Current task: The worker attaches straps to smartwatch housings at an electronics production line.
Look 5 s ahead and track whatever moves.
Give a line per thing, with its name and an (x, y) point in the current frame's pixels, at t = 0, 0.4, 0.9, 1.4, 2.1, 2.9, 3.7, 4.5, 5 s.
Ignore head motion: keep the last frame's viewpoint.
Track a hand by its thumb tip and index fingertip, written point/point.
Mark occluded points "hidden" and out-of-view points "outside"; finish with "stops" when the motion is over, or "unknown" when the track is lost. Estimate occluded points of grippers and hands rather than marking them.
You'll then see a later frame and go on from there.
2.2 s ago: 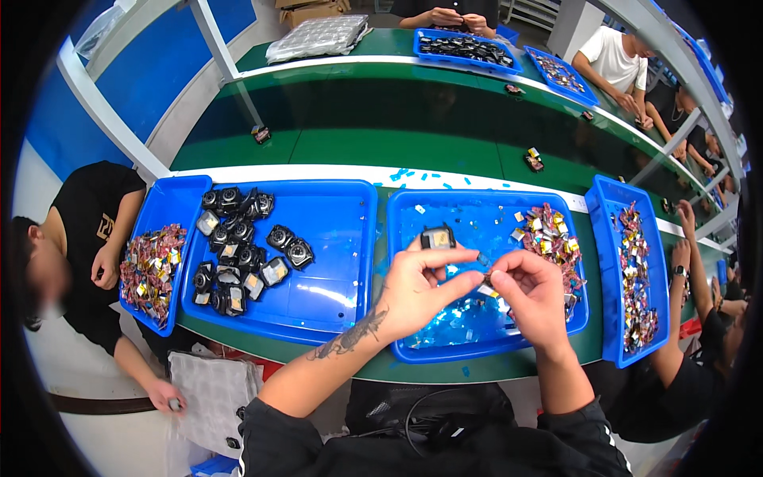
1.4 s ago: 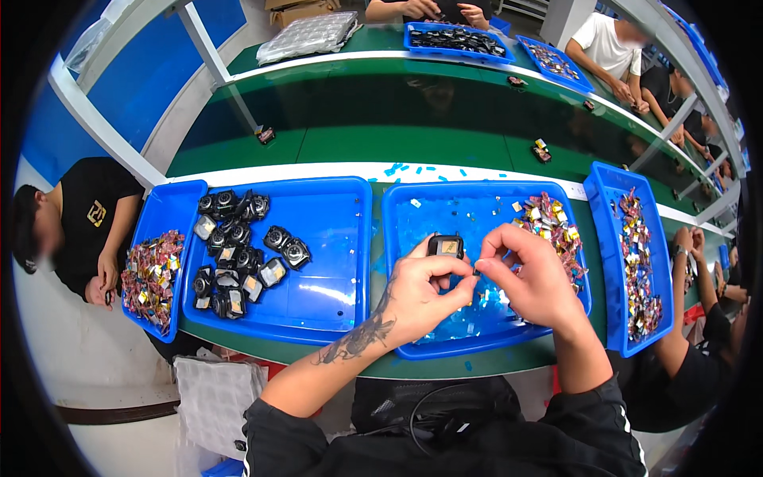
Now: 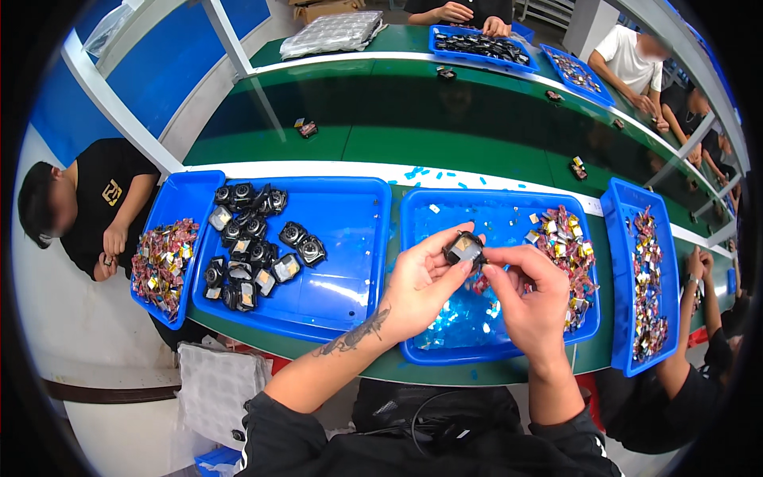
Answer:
black smartwatch housing: (464, 249) (483, 254) (491, 260) (500, 265) (493, 259) (495, 273) (492, 267) (478, 188) (541, 160)
red circuit board with battery: (482, 281) (493, 295) (497, 300) (500, 298) (503, 289) (504, 298) (499, 287) (469, 195) (540, 158)
black smartwatch housing: (311, 250) (311, 250) (311, 250) (311, 250) (311, 250) (311, 250) (311, 250) (311, 250) (329, 236)
left hand: (469, 268)/(475, 229) (476, 277)/(491, 239) (479, 283)/(497, 243) (478, 282)/(495, 248) (478, 287)/(501, 267) (479, 296)/(488, 283) (483, 292)/(495, 262) (395, 256)/(395, 210) (334, 248)/(340, 217)
right hand: (490, 269)/(491, 256) (492, 272)/(495, 264) (491, 274)/(493, 267) (493, 276)/(513, 271) (507, 291)/(504, 278) (512, 289)/(513, 287) (496, 285)/(517, 269) (500, 187)/(504, 157) (511, 142)/(515, 137)

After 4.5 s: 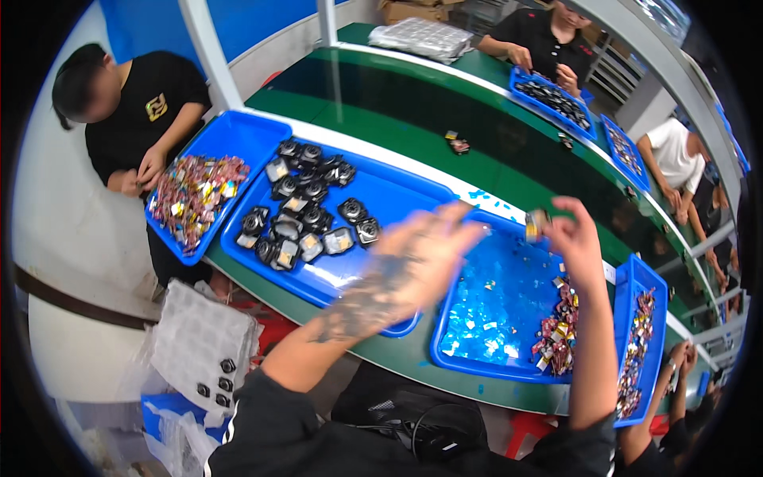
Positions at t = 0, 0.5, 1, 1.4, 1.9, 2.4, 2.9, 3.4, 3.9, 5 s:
black smartwatch housing: (540, 223) (596, 216) stops
red circuit board with battery: (533, 227) (597, 215) stops
black smartwatch housing: (367, 230) (394, 222) (534, 296) (527, 313) (545, 320) (561, 327) (531, 286) (529, 291) (529, 300) (529, 304)
red circuit board with battery: hidden hidden hidden hidden hidden hidden (558, 325) (546, 336) (538, 342) (535, 335)
left hand: (450, 260)/(464, 219) (391, 236)/(409, 209) (512, 315)/(544, 309) (520, 290)/(526, 276) (562, 303)/(559, 279) (538, 344)/(564, 336) (530, 288)/(539, 281) (530, 326)/(543, 306) (527, 353)/(533, 335) (529, 337)/(532, 334)
right hand: (546, 229)/(556, 205) (563, 194)/(566, 190) (539, 297)/(527, 287) (539, 297)/(536, 287) (600, 257)/(593, 254) (575, 311)/(557, 304) (555, 330)/(564, 322) (557, 348)/(561, 338) (547, 340)/(556, 337) (542, 330)/(540, 316)

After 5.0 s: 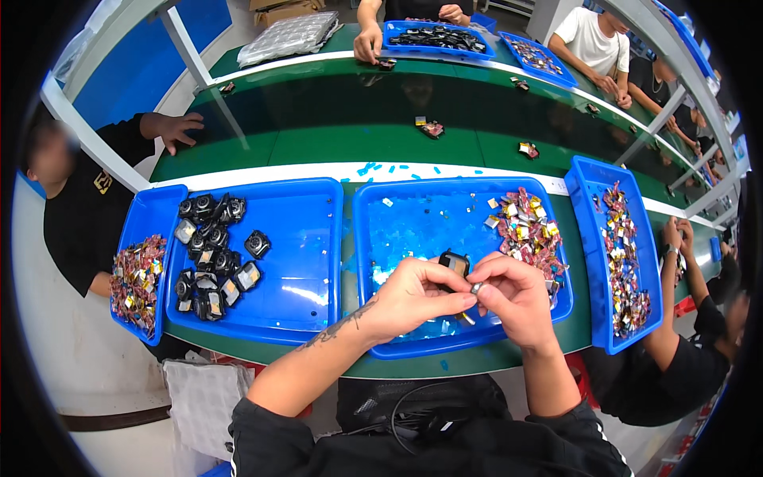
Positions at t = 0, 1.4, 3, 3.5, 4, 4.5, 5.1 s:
black smartwatch housing: (453, 266) (447, 246) (455, 263) (449, 260) (452, 255) (458, 257) (449, 130)
red circuit board with battery: (475, 296) (444, 285) (459, 258) (455, 256) (456, 250) (460, 257) (440, 127)
left hand: (468, 300)/(473, 295) (452, 272)/(463, 235) (454, 287)/(458, 273) (455, 283)/(461, 263) (456, 281)/(441, 246) (456, 276)/(438, 245) (279, 251)/(267, 217)
right hand: (479, 288)/(470, 274) (463, 264)/(465, 256) (473, 279)/(485, 255) (469, 276)/(491, 240) (474, 270)/(494, 239) (467, 271)/(485, 237) (452, 144)/(457, 128)

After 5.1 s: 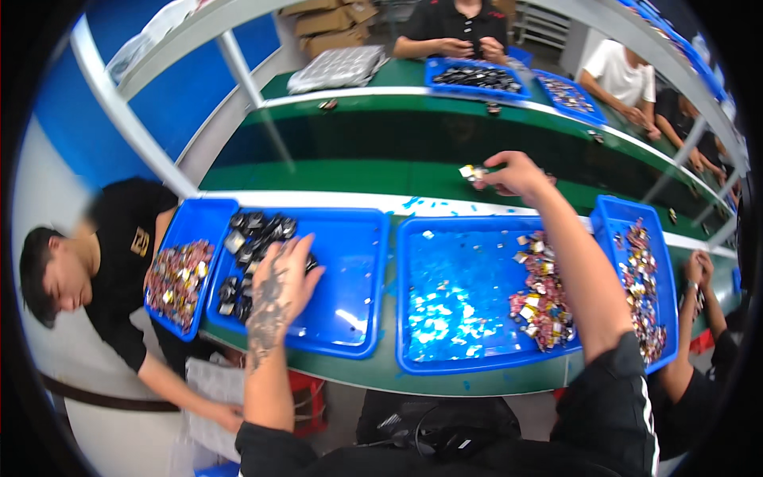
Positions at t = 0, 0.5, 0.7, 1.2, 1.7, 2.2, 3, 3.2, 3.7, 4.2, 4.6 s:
black smartwatch housing: (479, 178) (494, 187) stops
red circuit board with battery: (472, 175) (491, 183) stops
black smartwatch housing: (309, 261) (342, 239) (421, 233) (427, 243) (441, 287) (433, 282) (442, 292) (442, 296) (444, 299) (437, 285) (453, 279)
red circuit board with battery: hidden hidden hidden (533, 246) (506, 276) (467, 295) (479, 292) (482, 293) (489, 308) (500, 286) (466, 310)
left hand: (324, 271)/(315, 239) (323, 220)/(351, 235) (401, 209)/(433, 227) (435, 248)/(438, 218) (473, 297)/(474, 275) (466, 284)/(474, 278) (472, 296)/(471, 289) (474, 300)/(473, 289) (477, 307)/(462, 287) (448, 266)/(449, 255) (460, 280)/(463, 262)
right hand: (484, 184)/(490, 169) (515, 169)/(513, 160) (542, 235)/(542, 231) (536, 245)/(537, 244) (519, 272)/(508, 266) (489, 292)/(498, 266) (483, 293)/(487, 284) (487, 290)/(489, 288) (484, 282)/(481, 287) (513, 278)/(511, 265) (468, 304)/(471, 294)

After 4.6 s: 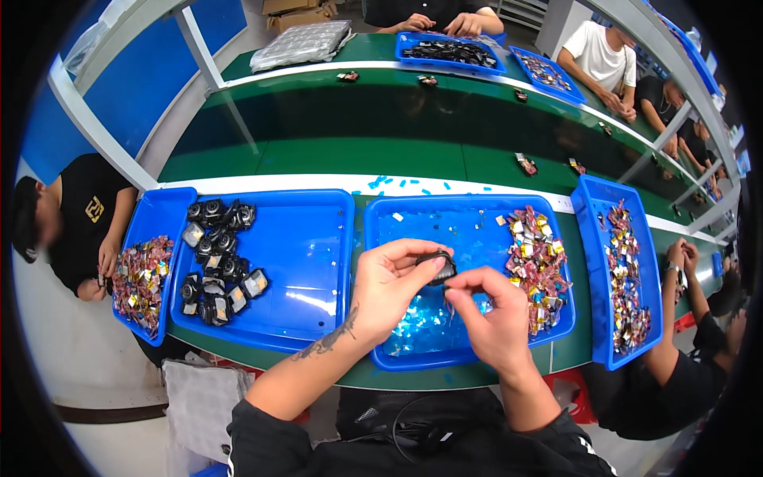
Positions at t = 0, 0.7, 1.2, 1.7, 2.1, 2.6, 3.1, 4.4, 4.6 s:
black smartwatch housing: (436, 267) (471, 263) (473, 265) (475, 272) (468, 256) (463, 279) (460, 280) (467, 143) (477, 154)
red circuit board with battery: (451, 301) (465, 297) (466, 301) (469, 310) (462, 301) (475, 313) (472, 302) (467, 154) (475, 159)
bunch of black smartwatch housings: (221, 287) (221, 287) (221, 287) (221, 287) (221, 287) (221, 287) (221, 287) (221, 287) (234, 273)
left hand: (443, 267)/(446, 246) (458, 287)/(473, 250) (460, 290)/(475, 252) (458, 290)/(474, 252) (445, 283)/(472, 265) (454, 304)/(468, 292) (457, 302)/(467, 286) (324, 277)/(314, 244) (246, 272)/(218, 240)
right hand: (453, 293)/(455, 283) (473, 281)/(482, 274) (474, 280)/(478, 274) (475, 280)/(502, 278) (463, 310)/(467, 292) (489, 311)/(492, 302) (477, 297)/(494, 272) (468, 156)/(474, 138) (480, 155)/(492, 142)

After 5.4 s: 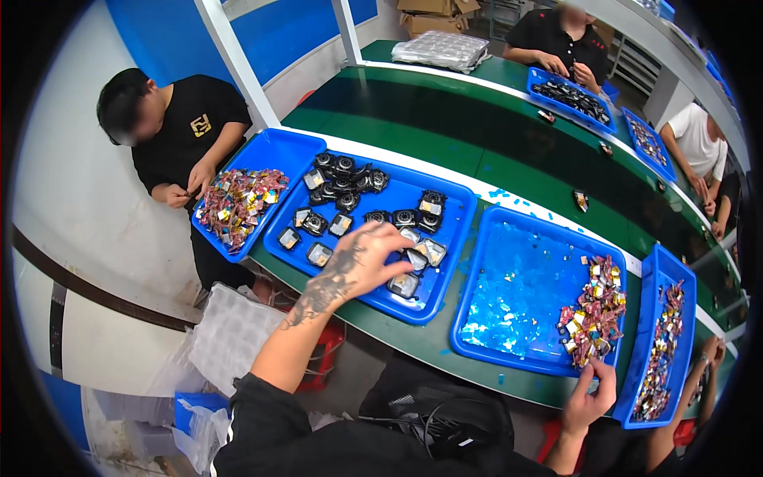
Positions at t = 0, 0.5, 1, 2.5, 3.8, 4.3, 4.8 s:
black smartwatch housing: (430, 252) (431, 248) (556, 335) (544, 297) (528, 323) (539, 331) (527, 335)
left hand: (407, 260)/(408, 242) (421, 260)/(421, 247) (526, 337)/(555, 334) (526, 301)/(534, 284) (524, 305)/(532, 318) (540, 310)/(538, 329) (527, 322)/(523, 325)
right hand: (591, 366)/(592, 363) (577, 369)/(578, 365) (557, 333)/(533, 322) (548, 302)/(563, 280) (536, 337)/(545, 321) (532, 353)/(550, 332) (533, 340)/(534, 323)

